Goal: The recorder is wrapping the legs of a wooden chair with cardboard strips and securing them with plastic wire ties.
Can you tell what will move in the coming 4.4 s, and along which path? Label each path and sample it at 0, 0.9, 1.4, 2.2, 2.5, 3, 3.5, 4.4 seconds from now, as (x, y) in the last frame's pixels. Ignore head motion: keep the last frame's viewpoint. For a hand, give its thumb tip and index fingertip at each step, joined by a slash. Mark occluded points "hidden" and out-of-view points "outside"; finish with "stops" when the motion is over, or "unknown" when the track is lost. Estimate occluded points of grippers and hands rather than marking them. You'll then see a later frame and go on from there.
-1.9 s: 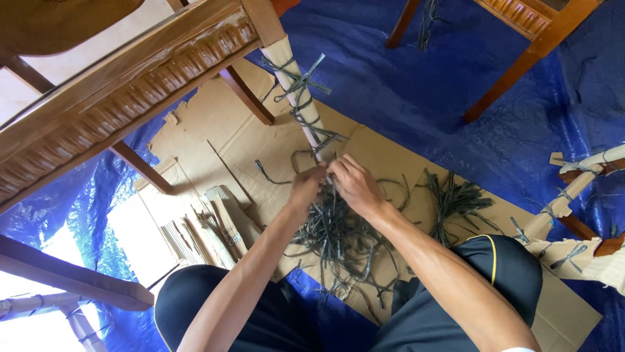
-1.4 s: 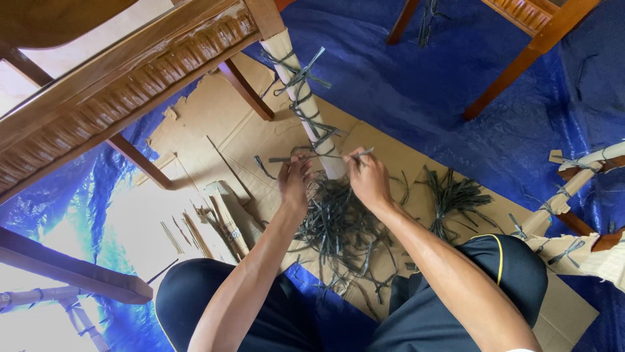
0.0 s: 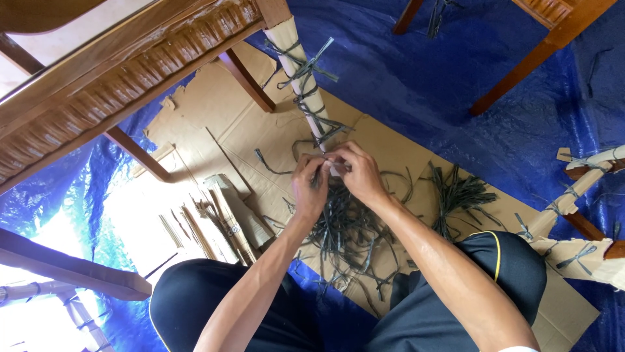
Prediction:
dark plastic tie: (327, 161) (330, 163) (327, 157) (318, 155) (319, 156) (318, 155) (321, 154) (338, 145)
left hand: (329, 162)/(328, 158) (335, 167)/(328, 166) (332, 159)/(324, 148) (322, 159)/(320, 151) (323, 156)/(321, 152) (322, 153)/(326, 151) (305, 150)/(312, 152) (320, 205)/(317, 199)
right hand: (334, 165)/(329, 156) (334, 158)/(330, 149) (338, 160)/(330, 156) (333, 160)/(329, 151) (337, 156)/(334, 149) (330, 157)/(330, 153) (344, 149)/(342, 148) (379, 183)/(388, 187)

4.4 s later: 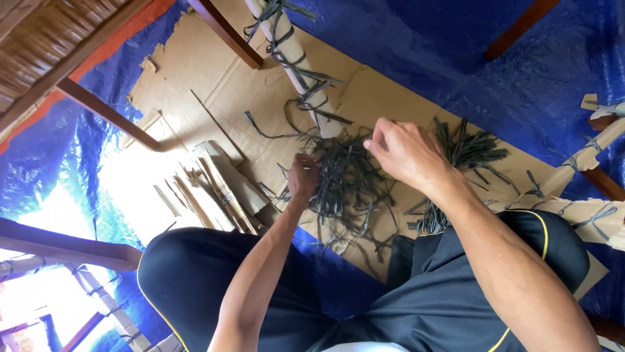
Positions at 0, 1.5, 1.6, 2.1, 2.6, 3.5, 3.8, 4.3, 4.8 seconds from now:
dark plastic tie: (311, 164) (344, 109) (343, 110) (343, 118) (342, 115) (337, 130) (336, 127) (332, 125) (334, 119)
left hand: (314, 164)/(310, 158) (307, 112)/(312, 90) (309, 108)/(317, 75) (313, 117)/(318, 115) (315, 141)/(319, 137) (340, 143)/(337, 138) (326, 132)/(333, 122) (328, 127)/(332, 139) (303, 124)/(310, 128)
right hand: (371, 143)/(381, 148) (381, 102)/(372, 99) (368, 104)/(360, 101) (366, 109)/(359, 103) (361, 134)/(349, 126) (348, 141)/(337, 132) (341, 135)/(335, 133) (339, 135)/(333, 129) (363, 117)/(360, 118)

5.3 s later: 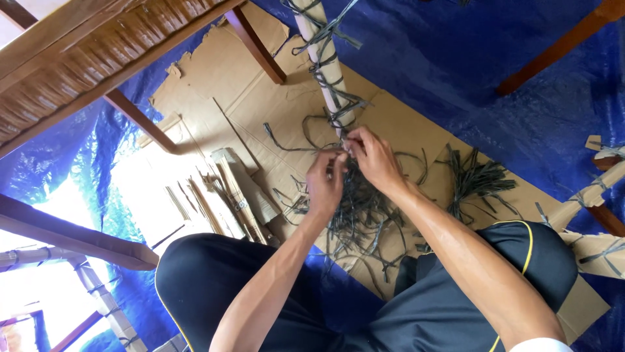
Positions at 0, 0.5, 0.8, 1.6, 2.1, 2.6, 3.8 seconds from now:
dark plastic tie: (345, 148) (346, 140) (342, 139) (346, 142) (343, 140) (345, 141) (330, 151)
left hand: (343, 155)/(343, 152) (346, 140)/(342, 140) (333, 139)/(338, 131) (342, 145)/(342, 143) (342, 146)/(343, 147) (332, 143)/(336, 143) (245, 221)/(233, 215)
right hand: (352, 141)/(350, 137) (352, 144)/(347, 137) (349, 145)/(349, 141) (356, 140)/(356, 137) (350, 145)/(353, 143) (363, 142)/(359, 140) (349, 176)/(357, 153)

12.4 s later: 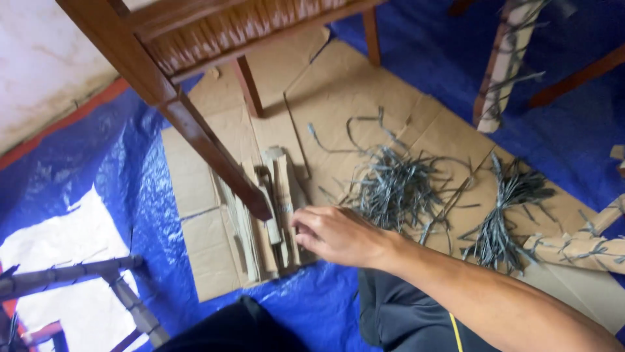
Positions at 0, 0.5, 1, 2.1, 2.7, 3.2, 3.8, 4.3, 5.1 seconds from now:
dark plastic tie: hidden hidden hidden hidden (351, 119) (378, 149) (376, 120) (390, 123) (333, 123)
curved dark plastic tie: (327, 150) (327, 150) (327, 150) (327, 150) (327, 150) (327, 150) (332, 171) (323, 183) (311, 194)
right hand: (297, 240)/(294, 231) (377, 189)/(372, 183) (497, 217)/(483, 210) (391, 294)/(398, 294) (342, 142)/(345, 126) (380, 154)/(376, 157) (365, 131)/(361, 148) (385, 128)/(378, 145) (336, 106)/(322, 129)

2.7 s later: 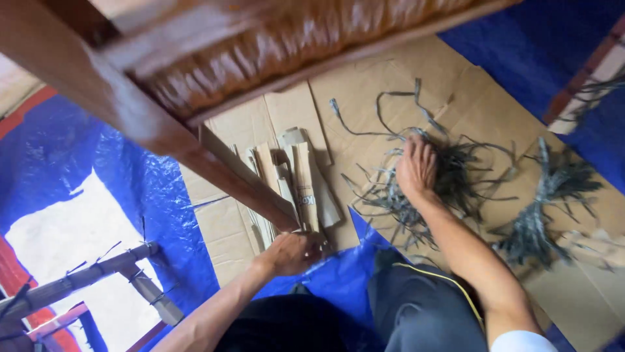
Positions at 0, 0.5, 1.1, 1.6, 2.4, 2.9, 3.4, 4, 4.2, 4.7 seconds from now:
dark plastic tie: (415, 137) (434, 166) (455, 160) (467, 164) (418, 162) (394, 169) (368, 169) (328, 223) (326, 218) (326, 162)
curved dark plastic tie: (353, 132) (353, 132) (389, 184) (374, 188) (380, 218) (365, 240) (365, 240) hidden hidden hidden
folded cardboard strip: (306, 191) (306, 191) (306, 191) (306, 191) (306, 191) (306, 191) (325, 182) (326, 240) (315, 223) (298, 156)
left hand: (323, 258)/(309, 255) (323, 230)/(317, 224) (397, 197)/(403, 183) (378, 187)/(373, 182) (389, 214)/(387, 206) (332, 219)/(316, 203) (316, 218)/(315, 210) (287, 249)/(288, 236) (283, 234)/(282, 212) (278, 136)/(256, 117)
right hand: (402, 157)/(408, 143) (436, 172)/(430, 172) (443, 169)/(433, 181) (462, 168)/(451, 181) (425, 149)/(405, 165) (376, 170)/(386, 176) (355, 172)/(364, 172) (317, 235)/(318, 226) (311, 240)/(311, 232) (303, 162)/(308, 164)

